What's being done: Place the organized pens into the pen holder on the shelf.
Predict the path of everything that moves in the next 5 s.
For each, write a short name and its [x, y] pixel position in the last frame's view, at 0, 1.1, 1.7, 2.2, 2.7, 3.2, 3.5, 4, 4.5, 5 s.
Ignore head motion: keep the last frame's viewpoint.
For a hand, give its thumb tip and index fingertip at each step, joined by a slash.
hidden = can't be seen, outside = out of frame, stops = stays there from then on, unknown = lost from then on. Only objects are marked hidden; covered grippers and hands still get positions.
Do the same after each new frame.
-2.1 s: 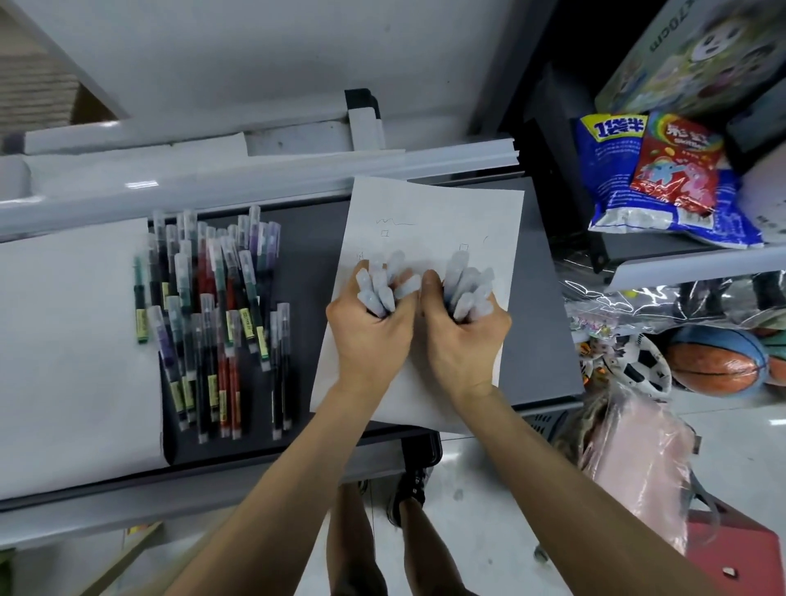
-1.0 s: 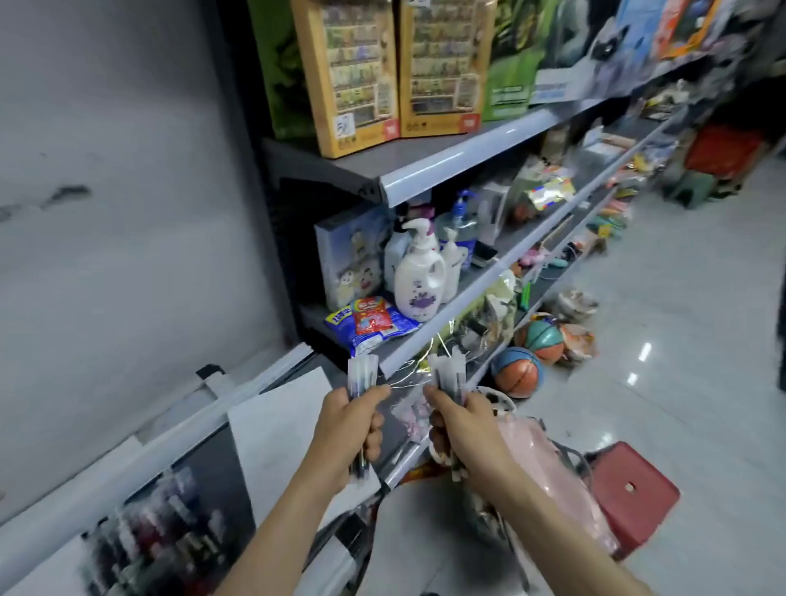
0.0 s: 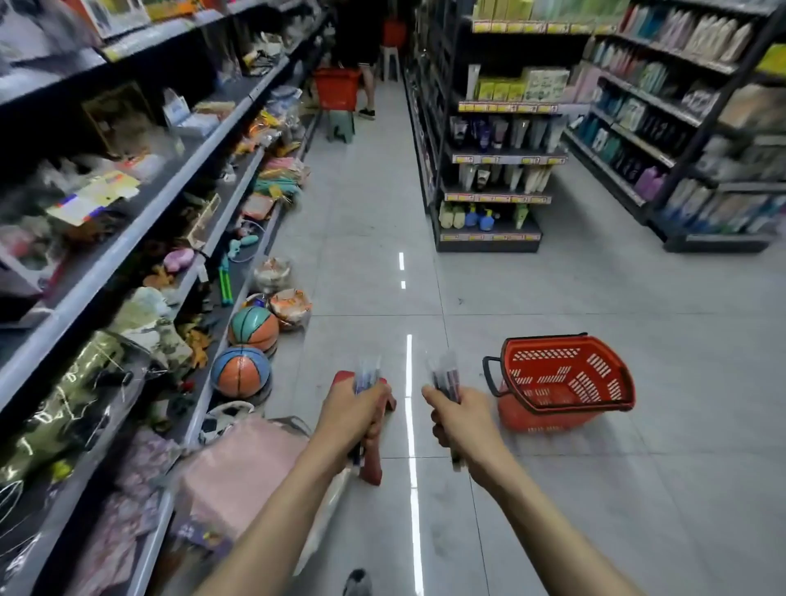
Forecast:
bunch of gel pens: [364, 406] [404, 199] [356, 159] [316, 141] [271, 121] [223, 123] [206, 125] [185, 128] [148, 128] [132, 124]
bunch of gel pens: [450, 402] [446, 171] [386, 135] [342, 119] [287, 104] [236, 107] [215, 102] [190, 96] [160, 101] [138, 107]
left hand: [390, 390]/[384, 403] [411, 200]/[405, 202] [361, 159]/[357, 160] [319, 143]/[315, 144] [274, 127]/[274, 125] [223, 124]/[227, 129] [203, 126]/[207, 129] [176, 132]/[179, 130] [134, 132]/[144, 129] [116, 122]/[127, 125]
right hand: [426, 391]/[435, 406] [432, 182]/[445, 183] [376, 147]/[385, 147] [334, 134]/[344, 129] [281, 122]/[290, 116] [231, 124]/[236, 122] [211, 120]/[218, 116] [180, 109]/[185, 110] [146, 112]/[153, 108] [121, 109]/[119, 114]

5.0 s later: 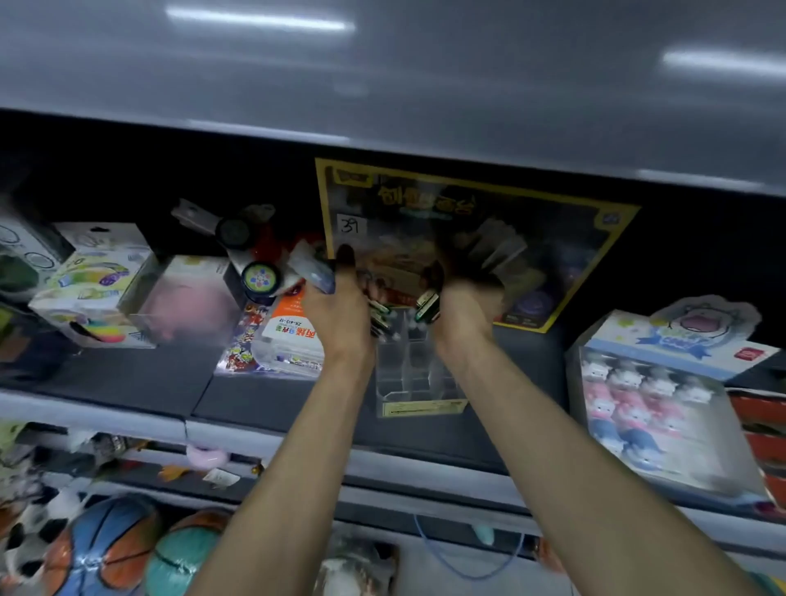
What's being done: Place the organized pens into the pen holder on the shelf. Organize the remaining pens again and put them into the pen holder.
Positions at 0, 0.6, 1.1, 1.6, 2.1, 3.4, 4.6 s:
bunch of gel pens: [338, 289] [354, 265] [369, 277] [375, 296] [378, 307] [392, 345] hidden
bunch of gel pens: [467, 273] [448, 267] [447, 267] [424, 289] [424, 304] [442, 349] hidden
left hand: [347, 250]/[350, 276] [375, 217]/[377, 234] [399, 279]/[387, 294] [401, 295]/[393, 275] [401, 328]/[396, 303] [351, 485]/[375, 450] unknown
right hand: [432, 237]/[445, 238] [409, 252]/[416, 253] [403, 263]/[410, 274] [402, 290]/[411, 276] [412, 310]/[443, 304] [433, 468]/[453, 393] unknown

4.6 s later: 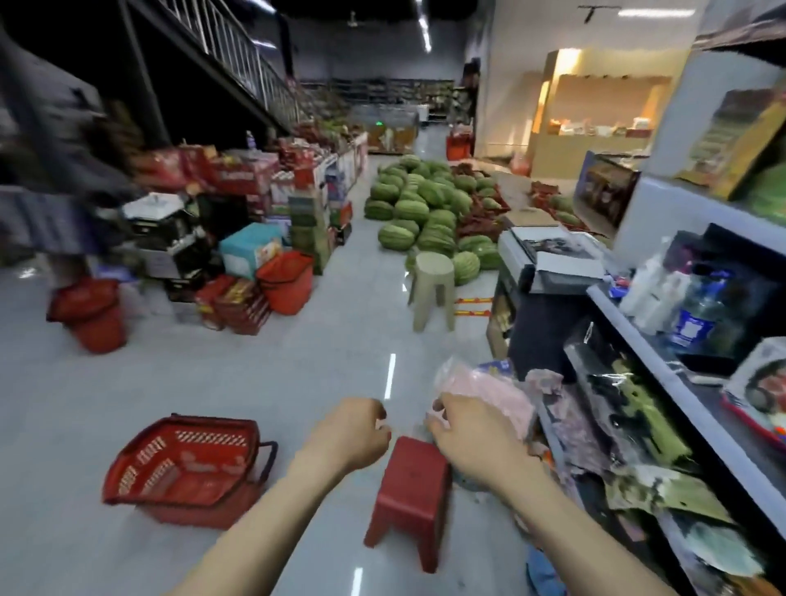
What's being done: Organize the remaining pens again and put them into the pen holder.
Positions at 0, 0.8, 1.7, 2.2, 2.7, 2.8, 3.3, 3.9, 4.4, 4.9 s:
left hand: [385, 422]/[383, 410] [315, 294]/[317, 294] [405, 227]/[405, 232] [439, 215]/[438, 220] [490, 215]/[488, 219] [498, 217]/[496, 219] [531, 221]/[529, 222] [546, 236]/[538, 231] [545, 242]/[545, 240] [542, 243]/[544, 240]
right hand: [429, 416]/[435, 407] [346, 293]/[355, 299] [425, 230]/[431, 236] [450, 219]/[454, 225] [505, 223]/[507, 229] [514, 224]/[516, 230] [542, 231]/[542, 235] [554, 235]/[550, 238] [553, 243]/[555, 244] [557, 247]/[555, 248]

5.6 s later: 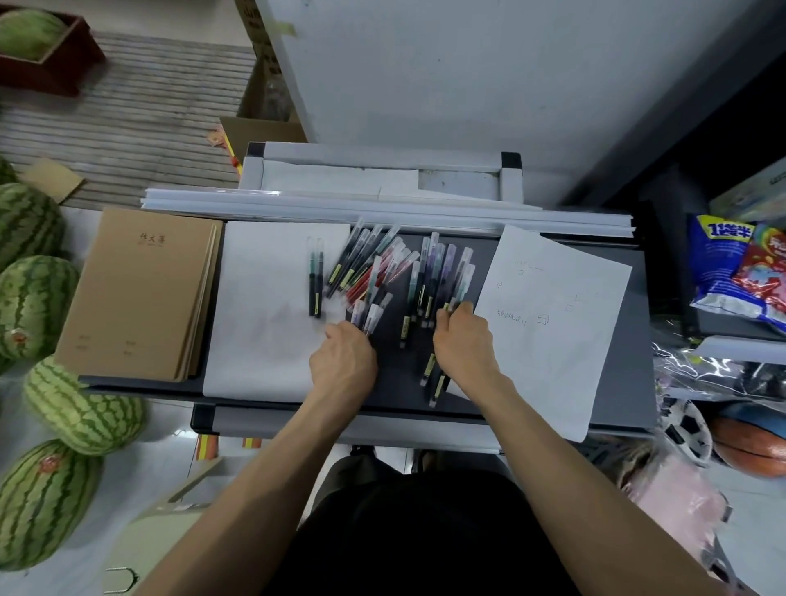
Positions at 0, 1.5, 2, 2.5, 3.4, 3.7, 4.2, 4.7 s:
bunch of gel pens, some red: [364, 326] [367, 334] [369, 331] [368, 333] [366, 333] [365, 342] [376, 340] [354, 330]
bunch of dark gel pens: [447, 338] [499, 328] [520, 307] [521, 316] [449, 332] [431, 320] [432, 311] [463, 294]
left hand: [358, 344]/[345, 337] [364, 351]/[351, 350] [363, 351]/[351, 350] [361, 353]/[352, 353] [355, 356]/[350, 358] [353, 362]/[350, 366] [366, 363]/[358, 368] [363, 335]/[362, 346]
right hand: [445, 308]/[452, 320] [484, 296]/[486, 325] [514, 278]/[511, 301] [502, 293]/[514, 328] [442, 313]/[435, 326] [394, 286]/[410, 311] [392, 285]/[414, 297] [453, 264]/[449, 273]

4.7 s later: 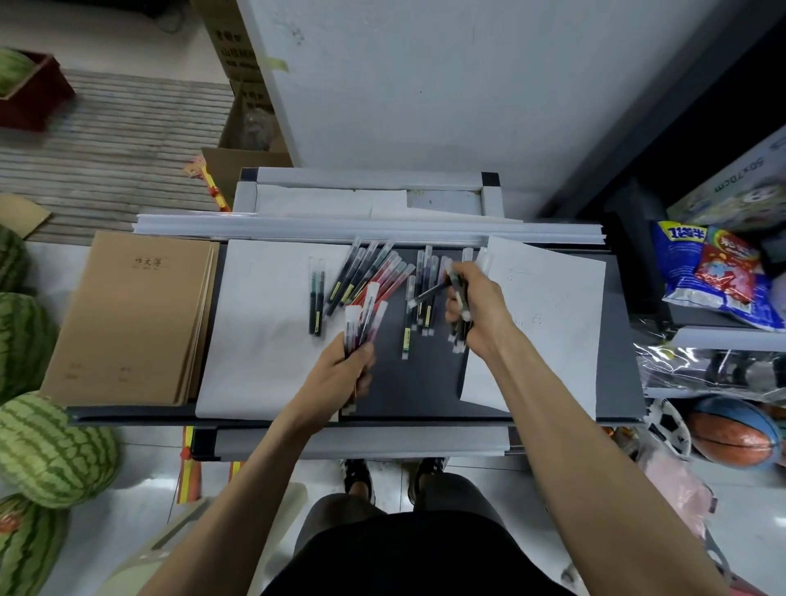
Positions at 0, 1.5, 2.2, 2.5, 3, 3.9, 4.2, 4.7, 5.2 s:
bunch of gel pens, some red: [357, 342] [389, 334] [384, 333] [381, 314] [447, 330] outside outside outside outside
bunch of dark gel pens: [461, 301] [455, 342] [458, 329] [458, 318] [519, 368] outside outside outside outside
left hand: [369, 344]/[369, 356] [404, 319]/[393, 353] [398, 315]/[393, 343] [403, 307]/[396, 329] [474, 330]/[460, 338] outside outside outside outside
right hand: [451, 272]/[447, 281] [429, 321]/[446, 350] [437, 315]/[442, 344] [434, 308]/[434, 330] [496, 341]/[506, 365] outside outside outside outside

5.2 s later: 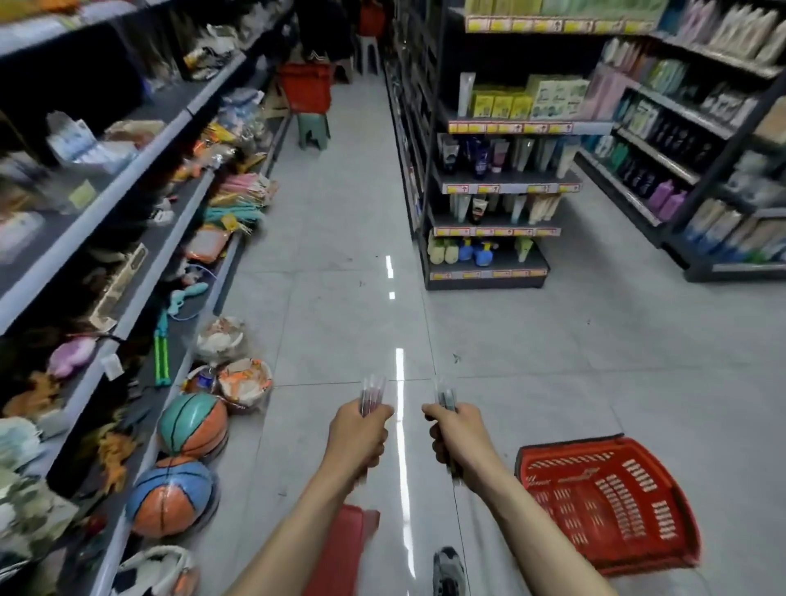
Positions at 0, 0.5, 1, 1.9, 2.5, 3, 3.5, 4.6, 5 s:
bunch of gel pens, some red: [370, 412] [332, 286] [262, 217] [169, 175] [93, 178] [43, 175] [26, 182] [36, 174] [36, 170]
bunch of dark gel pens: [450, 424] [381, 280] [303, 206] [189, 164] [116, 159] [70, 145] [50, 151] [34, 151] [34, 152]
left hand: [388, 412]/[379, 418] [342, 285]/[340, 293] [270, 216]/[271, 223] [175, 175]/[180, 174] [99, 174]/[104, 174] [40, 172]/[45, 169] [15, 178]/[24, 177] [27, 170]/[28, 168] [32, 167]/[27, 163]
right hand: [427, 413]/[432, 419] [366, 278]/[372, 278] [293, 209]/[299, 207] [181, 166]/[185, 170] [109, 164]/[115, 166] [55, 149]/[61, 146] [34, 152]/[42, 148] [24, 158]/[30, 154] [24, 155]/[26, 160]

